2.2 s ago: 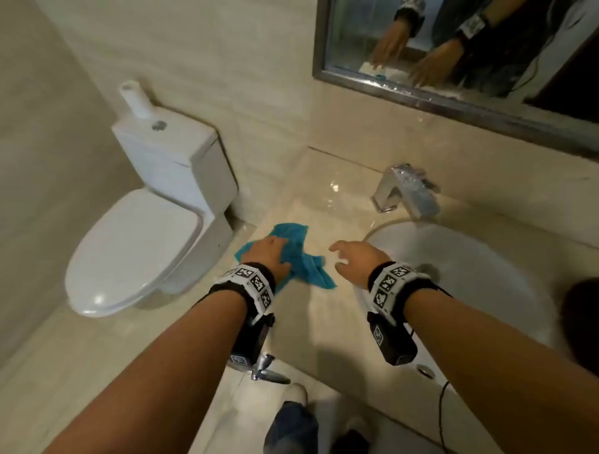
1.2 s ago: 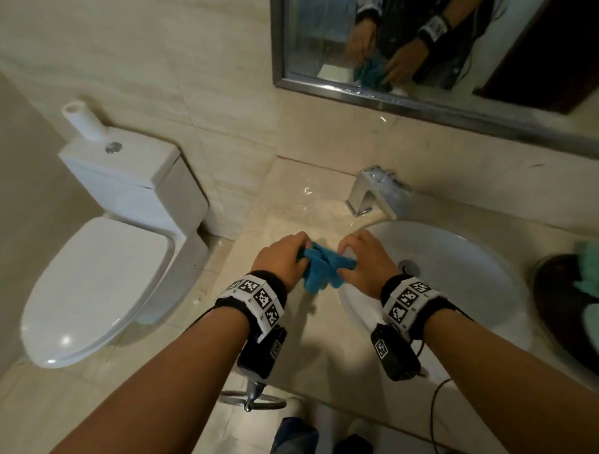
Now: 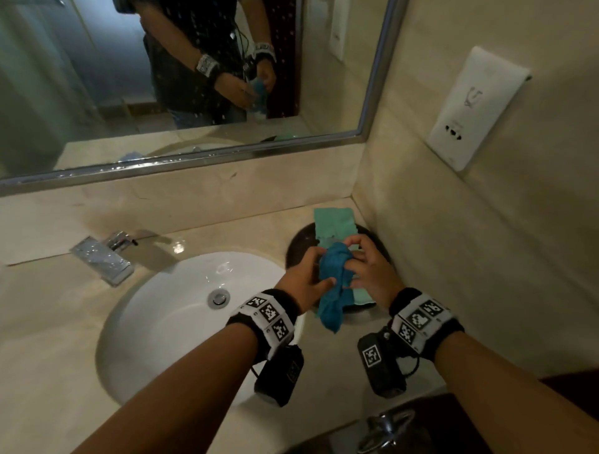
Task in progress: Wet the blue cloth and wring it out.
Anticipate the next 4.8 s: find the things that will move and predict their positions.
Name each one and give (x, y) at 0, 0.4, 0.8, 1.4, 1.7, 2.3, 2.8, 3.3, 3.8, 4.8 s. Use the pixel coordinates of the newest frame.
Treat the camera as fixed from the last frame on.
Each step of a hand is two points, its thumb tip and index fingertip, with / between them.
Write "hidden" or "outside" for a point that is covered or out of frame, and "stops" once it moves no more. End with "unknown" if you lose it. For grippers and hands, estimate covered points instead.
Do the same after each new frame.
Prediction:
blue cloth: (334, 281) (333, 257) (363, 262) (393, 266) (398, 267) (375, 244) (352, 258) (357, 259) (393, 252) (349, 253)
light green apple-shaped dish: (356, 290) (356, 290) (351, 280) (353, 283) (352, 282) (342, 267) (337, 265) (342, 266) (349, 272) (348, 284)
left hand: (334, 279)/(329, 257) (328, 261)/(330, 239) (339, 277)/(343, 261) (328, 277)/(325, 263) (326, 272)/(328, 258) (312, 260)/(316, 244) (309, 259)/(312, 244) (314, 258)/(317, 242) (322, 266)/(325, 252) (318, 243)/(319, 222)
right hand: (342, 263)/(339, 248) (339, 243)/(337, 244) (364, 265)/(362, 247) (392, 270)/(392, 256) (397, 271)/(396, 256) (376, 250)/(370, 234) (354, 261)/(342, 247) (362, 261)/(351, 252) (404, 243)/(402, 236) (355, 243)/(351, 237)

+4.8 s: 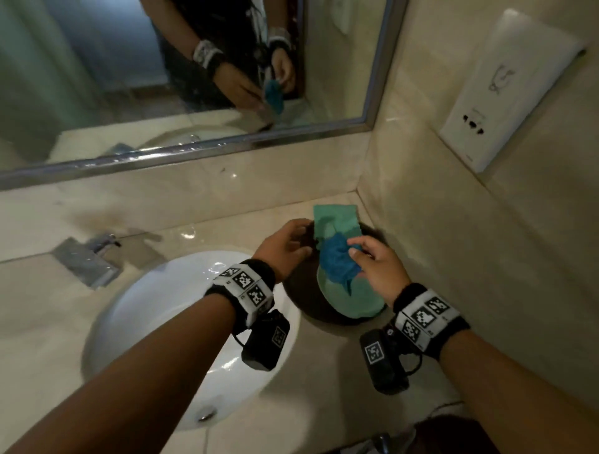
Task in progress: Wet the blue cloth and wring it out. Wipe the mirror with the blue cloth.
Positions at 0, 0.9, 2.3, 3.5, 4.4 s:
blue cloth: (340, 259) outside hidden hidden hidden
left hand: (305, 248)/(307, 223) outside unknown
right hand: (348, 247)/(342, 242) outside unknown

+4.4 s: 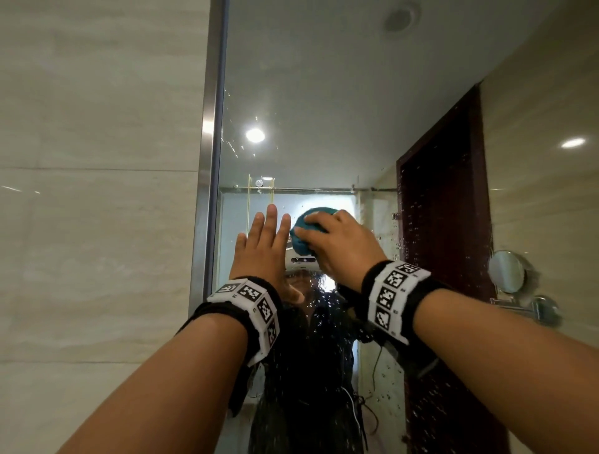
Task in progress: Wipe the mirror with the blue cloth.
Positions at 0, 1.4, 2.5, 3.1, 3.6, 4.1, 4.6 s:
blue cloth: (312, 229) (369, 224) (346, 254) (342, 271) (363, 298) (348, 354) (341, 351)
left hand: (305, 297)/(285, 211) (304, 301)/(285, 212) (311, 329)/(290, 238) (320, 369)/(298, 276) (319, 374)/(298, 278) stops
right hand: (316, 259)/(299, 232) (370, 231)/(363, 213) (348, 265)/(339, 242) (348, 280)/(336, 257) (369, 314)/(354, 288) (365, 388)/(340, 359) (356, 389)/(330, 359)

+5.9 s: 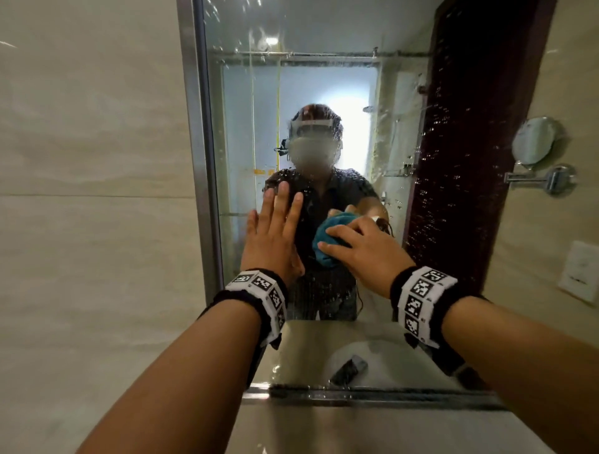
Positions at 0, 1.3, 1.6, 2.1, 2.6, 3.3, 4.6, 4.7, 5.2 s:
blue cloth: (335, 238) (353, 268) (356, 244) (362, 259) (345, 296) (348, 322) (346, 358) (356, 368) (356, 376)
left hand: (301, 260)/(296, 191) (305, 275)/(296, 194) (305, 275)/(295, 194) (311, 283)/(300, 201) (314, 321)/(300, 254) (317, 327)/(300, 256) (319, 364)/(309, 298) stops
right hand: (351, 270)/(328, 246) (369, 302)/(346, 273) (360, 270)/(351, 244) (363, 288)/(352, 264) (349, 327)/(332, 304) (354, 356)/(334, 331) (348, 388)/(331, 368) (363, 405)/(340, 380) (362, 409)/(342, 383)

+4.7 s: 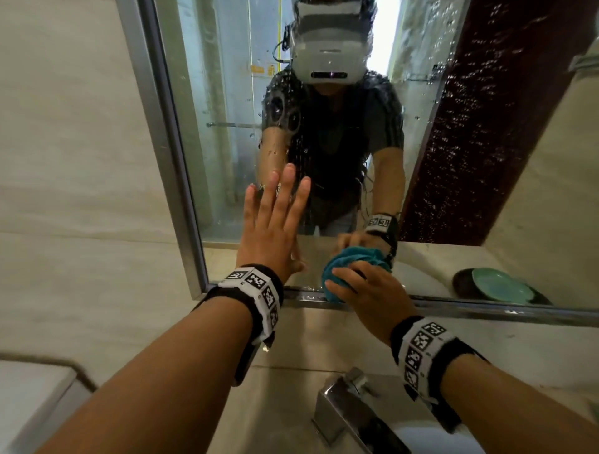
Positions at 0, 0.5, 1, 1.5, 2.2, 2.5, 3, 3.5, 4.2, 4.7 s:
blue cloth: (353, 271) (353, 279) (396, 213) outside outside outside outside outside outside outside
left hand: (309, 267)/(300, 179) (309, 267)/(301, 182) (335, 179)/(326, 80) outside outside outside outside outside outside outside
right hand: (357, 308)/(333, 282) (356, 312)/(336, 284) (399, 263)/(376, 227) outside outside outside outside outside outside outside

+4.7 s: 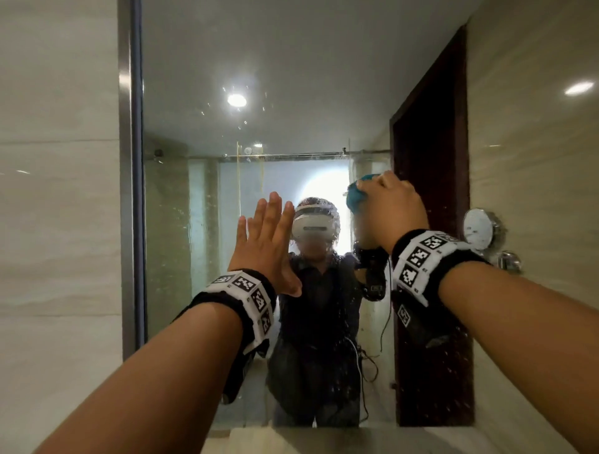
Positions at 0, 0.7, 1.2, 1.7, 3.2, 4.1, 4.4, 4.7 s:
blue cloth: (361, 193) (361, 227) (355, 255) (350, 298) (357, 303) (328, 311) (343, 363) (352, 327)
left hand: (303, 291)/(286, 201) (310, 327)/(302, 234) (313, 328)/(298, 234) (312, 330)/(300, 235) (317, 377)/(306, 293) (317, 403)/(291, 328) (317, 404)/(289, 331) (318, 409)/(289, 337)
right hand: (364, 200)/(359, 182) (358, 239)/(355, 215) (361, 284)/(344, 254) (371, 342)/(343, 313) (366, 326)/(354, 298) (331, 324)/(322, 301) (346, 391)/(326, 374) (357, 346)/(346, 321)

